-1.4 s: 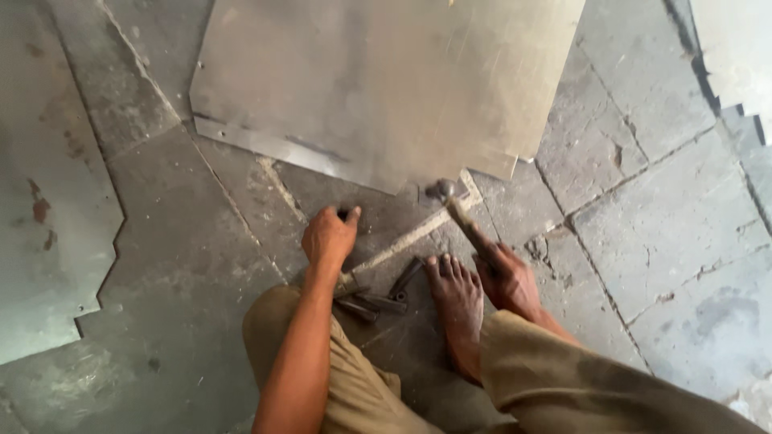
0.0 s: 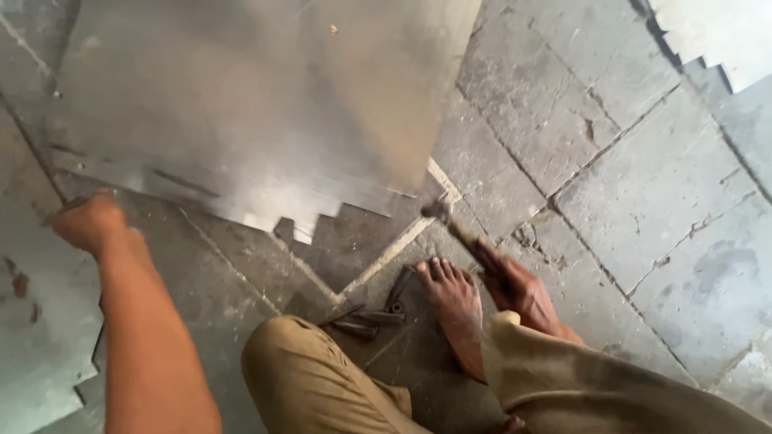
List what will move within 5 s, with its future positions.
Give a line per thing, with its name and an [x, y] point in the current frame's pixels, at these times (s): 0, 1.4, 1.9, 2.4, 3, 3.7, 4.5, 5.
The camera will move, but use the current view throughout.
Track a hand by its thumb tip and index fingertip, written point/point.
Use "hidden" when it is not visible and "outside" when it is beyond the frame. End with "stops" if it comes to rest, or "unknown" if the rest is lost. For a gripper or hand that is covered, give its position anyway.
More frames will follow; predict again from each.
ball-peen hammer with wooden handle: [464, 237] [425, 197] [411, 202] [418, 228] [393, 220] [363, 209] [471, 190] [465, 221]
large metal sheet with notched corner: [265, 102] [251, 128] [254, 133] [250, 141] [263, 153] [259, 147] [258, 129] [258, 129]
left hand: [145, 174]/[140, 187] [294, 224]/[276, 240] [294, 225]/[274, 241] [295, 225]/[275, 240] [296, 222]/[279, 236] [296, 223]/[277, 236] [401, 272]/[391, 268] [372, 312]/[377, 308]
right hand: [475, 273]/[475, 238] [444, 233]/[437, 203] [436, 238]/[424, 209] [445, 258]/[432, 233] [421, 245]/[406, 218] [396, 233]/[379, 208] [445, 210]/[451, 209] [468, 257]/[477, 257]

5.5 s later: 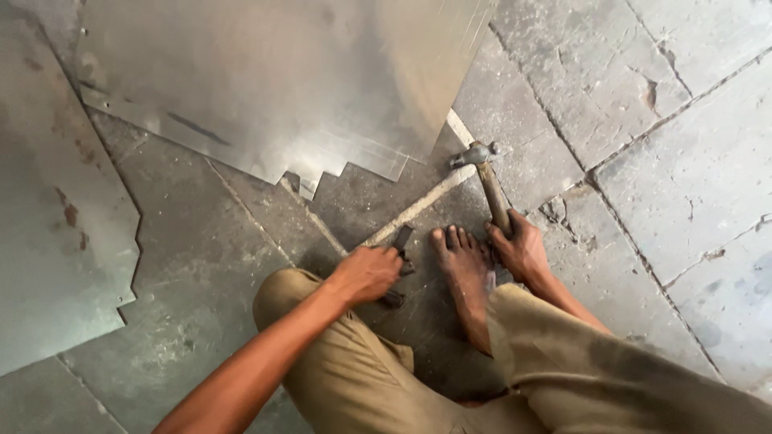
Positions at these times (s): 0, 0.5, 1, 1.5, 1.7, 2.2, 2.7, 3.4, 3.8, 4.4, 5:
ball-peen hammer with wooden handle: [490, 187] [484, 169] [529, 125] [479, 168] [487, 175] [637, 89] [481, 178] [480, 155] [473, 161] [469, 161] [463, 162]
thick steel punch: [401, 269] [366, 150] [371, 148] [359, 145] [372, 131] [395, 117] [349, 115] [336, 119] [320, 116] [266, 116] [326, 127]
left hand: [399, 274]/[390, 265] [384, 154]/[370, 139] [385, 161]/[378, 145] [379, 153]/[365, 139] [389, 138]/[381, 124] [409, 132]/[402, 125] [368, 123]/[346, 112] [357, 129]/[353, 121] [345, 127]/[341, 118] [294, 121]/[279, 116] [353, 139]/[347, 132]
right hand: [489, 225]/[501, 231] [487, 214]/[505, 216] [522, 186]/[544, 188] [486, 211]/[505, 209] [489, 221]/[511, 219] [558, 162]/[574, 167] [500, 219]/[514, 206] [490, 202]/[515, 196] [485, 208]/[509, 202] [480, 207]/[505, 203] [475, 208]/[498, 202]

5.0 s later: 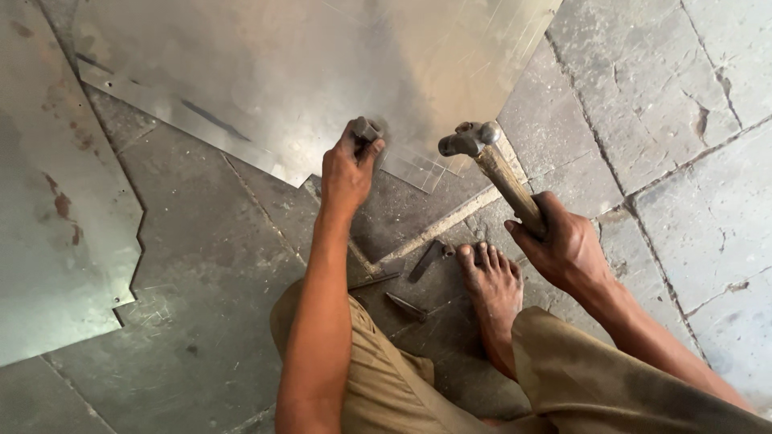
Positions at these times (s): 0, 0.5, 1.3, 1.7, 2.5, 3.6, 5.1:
ball-peen hammer with wooden handle: [501, 176] [517, 139] [462, 231] [447, 241] [533, 180] [551, 80] outside
large metal sheet with notched corner: [311, 72] [311, 72] [311, 72] [311, 72] [348, 3] outside outside
thick steel punch: [364, 133] [362, 133] [337, 169] [362, 219] [261, 182] outside outside
left hand: [382, 141]/[373, 132] [378, 139]/[371, 131] [358, 172]/[345, 172] [375, 226]/[362, 214] [279, 168]/[271, 181] outside outside
right hand: [510, 226]/[535, 221] [526, 196]/[556, 193] [483, 278]/[489, 254] [460, 281]/[468, 257] [529, 229]/[542, 237] [544, 128]/[566, 134] outside

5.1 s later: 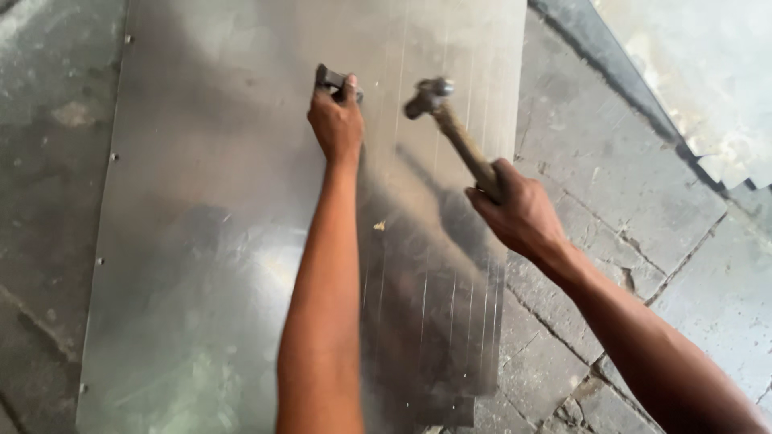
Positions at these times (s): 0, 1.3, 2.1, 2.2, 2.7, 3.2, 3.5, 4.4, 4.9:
ball-peen hammer with wooden handle: [458, 136] [408, 137] [320, 74] [325, 53] [289, 133] [336, 190] [241, 208] [455, 259] [513, 269]
large metal sheet with notched corner: [308, 181] [308, 181] [308, 181] [308, 181] [308, 181] [308, 181] [308, 181] [308, 181] [329, 226]
thick steel punch: [338, 83] [274, 103] [177, 93] [177, 93] [158, 123] [130, 292] [132, 291] [250, 343] [264, 401]
left hand: [352, 75]/[329, 68] [294, 93]/[268, 83] [208, 81]/[179, 64] [209, 81]/[180, 63] [189, 95]/[172, 94] [167, 267]/[162, 266] [172, 262]/[150, 254] [285, 310]/[281, 303] [291, 359]/[287, 351]
right hand: [472, 191]/[493, 189] [437, 185]/[452, 173] [350, 139]/[376, 126] [336, 112]/[360, 98] [333, 180]/[341, 159] [364, 247]/[378, 231] [284, 272]/[306, 251] [459, 319]/[470, 307] [495, 321]/[511, 310]

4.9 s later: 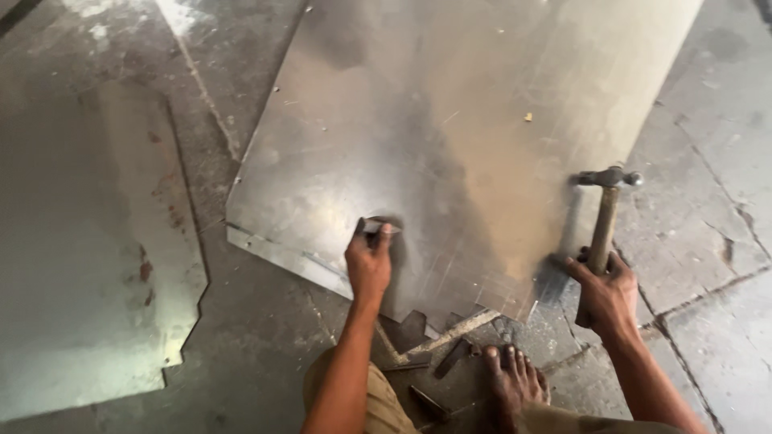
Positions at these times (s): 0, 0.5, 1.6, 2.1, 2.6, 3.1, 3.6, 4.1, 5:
ball-peen hammer with wooden handle: [604, 223] [595, 226] [507, 204] [569, 342] [581, 350] [500, 215] [486, 213] [565, 287] [623, 338]
large metal sheet with notched corner: [446, 133] [426, 136] [421, 135] [421, 135] [429, 109] [436, 138] [433, 140] [426, 150] [405, 115]
thick steel punch: [376, 228] [398, 174] [414, 172] [436, 368] [428, 387] stops
left hand: [389, 222]/[382, 221] [411, 173]/[405, 174] [426, 168]/[410, 159] [432, 350]/[420, 336] [343, 255]/[349, 267] [391, 286]/[366, 297] [392, 288]/[371, 298] [368, 268]/[366, 277] [325, 284]/[337, 308]
right hand: [568, 264]/[586, 262] [548, 260]/[563, 257] [525, 249]/[538, 246] [544, 377]/[552, 378] [558, 354]/[570, 333] [511, 244]/[510, 207] [504, 236]/[494, 205] [567, 320]/[580, 287] [538, 254]/[527, 255]

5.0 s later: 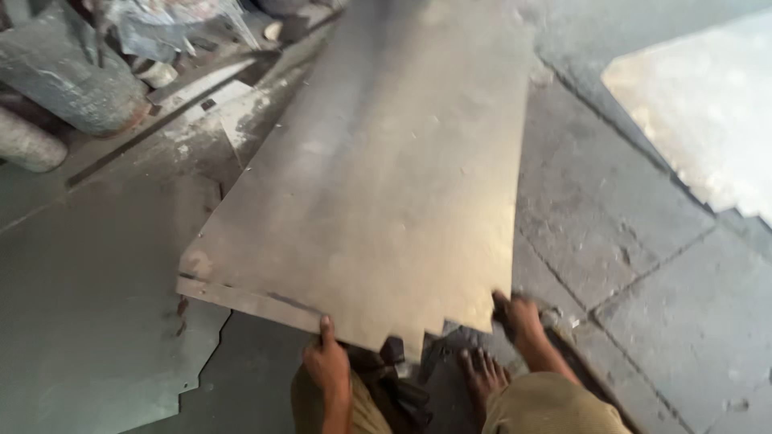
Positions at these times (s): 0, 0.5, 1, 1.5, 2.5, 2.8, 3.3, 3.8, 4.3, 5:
ball-peen hammer with wooden handle: [569, 347] [569, 347] [569, 347] [577, 353] [605, 328] [526, 313] [550, 294] [494, 267] [545, 272] [459, 272]
large metal sheet with notched corner: [380, 181] [361, 194] [345, 216] [357, 206] [348, 222] stops
left hand: [324, 314]/[334, 341] [332, 302]/[343, 313] [335, 307]/[343, 314] [362, 303]/[354, 315] [381, 303]/[330, 278] [373, 305]/[324, 280] [379, 305]/[324, 281] [392, 295]/[325, 280] stops
right hand: [491, 279]/[486, 283] [464, 275]/[459, 282] [472, 284]/[476, 300] [569, 376]/[600, 360] [534, 331]/[538, 337] [506, 347]/[507, 356] [511, 334]/[520, 334] [504, 300]/[514, 292] [503, 306]/[515, 306] [492, 311]/[502, 298]

